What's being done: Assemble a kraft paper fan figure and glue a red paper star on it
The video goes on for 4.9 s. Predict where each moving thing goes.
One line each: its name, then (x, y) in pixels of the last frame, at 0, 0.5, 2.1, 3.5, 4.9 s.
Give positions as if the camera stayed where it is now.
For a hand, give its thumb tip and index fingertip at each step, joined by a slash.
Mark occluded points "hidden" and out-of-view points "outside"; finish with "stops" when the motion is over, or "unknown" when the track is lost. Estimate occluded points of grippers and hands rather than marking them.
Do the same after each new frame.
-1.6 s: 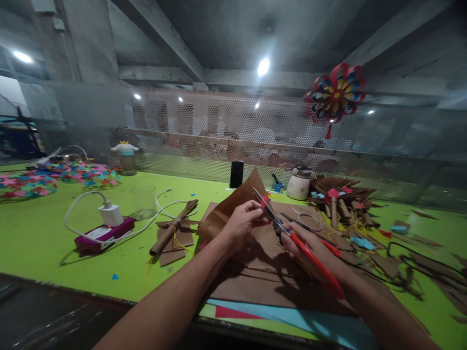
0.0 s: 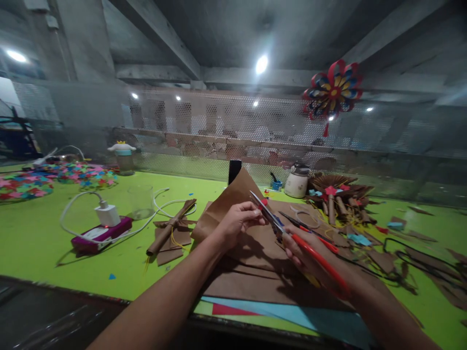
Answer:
red-handled scissors: (301, 242) (306, 238) (323, 232) (336, 232) (336, 232)
red paper star: (260, 207) (259, 210) (251, 209) (264, 221) (264, 211)
left hand: (261, 213)/(260, 216) (260, 214)/(259, 216) (254, 207)/(253, 213) (265, 216)/(268, 229) (271, 216)/(270, 220)
right hand: (283, 238)/(282, 245) (288, 232)/(287, 236) (313, 212)/(314, 212) (267, 215)/(257, 217) (266, 214)/(267, 213)

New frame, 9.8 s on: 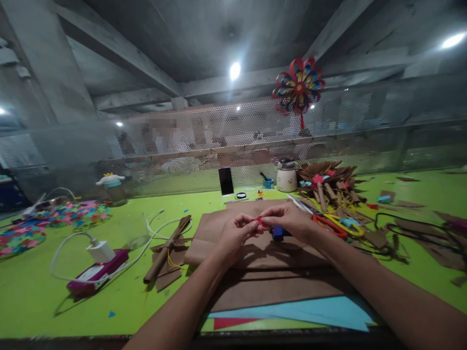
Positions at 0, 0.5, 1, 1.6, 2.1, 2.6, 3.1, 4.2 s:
right hand: (263, 221)/(259, 222) (266, 218)/(258, 217) (266, 223)/(260, 219) (266, 223)/(260, 218) (267, 223)/(260, 218) (268, 221)/(263, 225) (264, 223)/(263, 231) (264, 227)/(262, 233)

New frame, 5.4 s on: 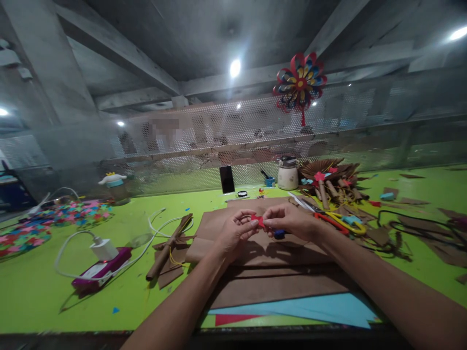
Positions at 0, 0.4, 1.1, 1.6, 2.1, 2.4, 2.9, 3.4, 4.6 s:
left hand: (258, 223)/(254, 215) (258, 223)/(254, 215) (258, 220)/(259, 224) (257, 220)/(258, 217) (261, 224)/(263, 215) (262, 222)/(264, 215) (260, 223)/(263, 219) (262, 222)/(263, 221) (255, 220)/(255, 221)
right hand: (268, 225)/(265, 227) (268, 224)/(265, 228) (264, 223)/(264, 224) (261, 215)/(265, 223) (261, 216)/(261, 220) (261, 218)/(260, 221) (262, 219)/(260, 222) (262, 222)/(262, 222) (264, 215)/(262, 218)

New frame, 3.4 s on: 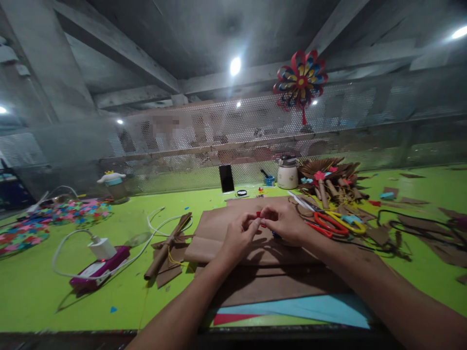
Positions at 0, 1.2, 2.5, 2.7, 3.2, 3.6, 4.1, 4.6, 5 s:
red paper star: (259, 215) (258, 218) (258, 221) (260, 222) (257, 220) (258, 219) (258, 218) (257, 217) (257, 226)
left hand: (261, 222)/(262, 220) (254, 219)/(254, 220) (256, 224)/(257, 226) (258, 226)/(258, 227) (256, 218)/(258, 223) (255, 219)/(257, 222) (252, 217)/(254, 218) (250, 216)/(253, 216) (257, 227)/(262, 223)
right hand: (261, 221)/(261, 222) (263, 214)/(261, 218) (259, 221)/(260, 222) (261, 220)/(262, 221) (260, 220)/(260, 220) (262, 216)/(262, 219) (265, 207)/(262, 216) (258, 218)/(260, 221) (261, 226)/(254, 221)

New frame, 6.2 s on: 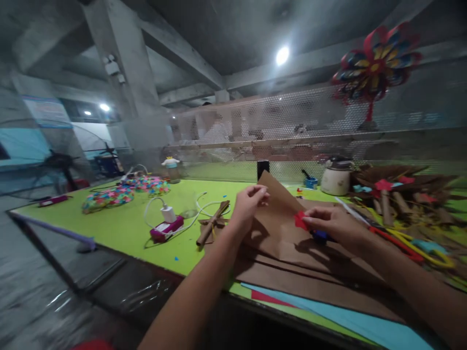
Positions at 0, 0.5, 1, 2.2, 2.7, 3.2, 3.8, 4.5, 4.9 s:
red paper star: (301, 221) (283, 237) (286, 237) (317, 199) (311, 201) (308, 202) stops
kraft paper fan figure: (214, 223) (211, 223) (192, 210) (304, 195) (308, 198) stops
left hand: (265, 191)/(265, 193) (212, 227)/(203, 236) (189, 221)/(186, 226) (316, 216)/(307, 207) (316, 211)/(312, 211) (310, 211)/(308, 213) (308, 210)/(310, 216) (310, 212)/(312, 214) (307, 212)/(310, 218)
right hand: (304, 221)/(303, 223) (288, 236)/(291, 239) (287, 237)/(291, 241) (326, 201)/(320, 197) (316, 202)/(317, 200) (315, 200)/(318, 203) stops

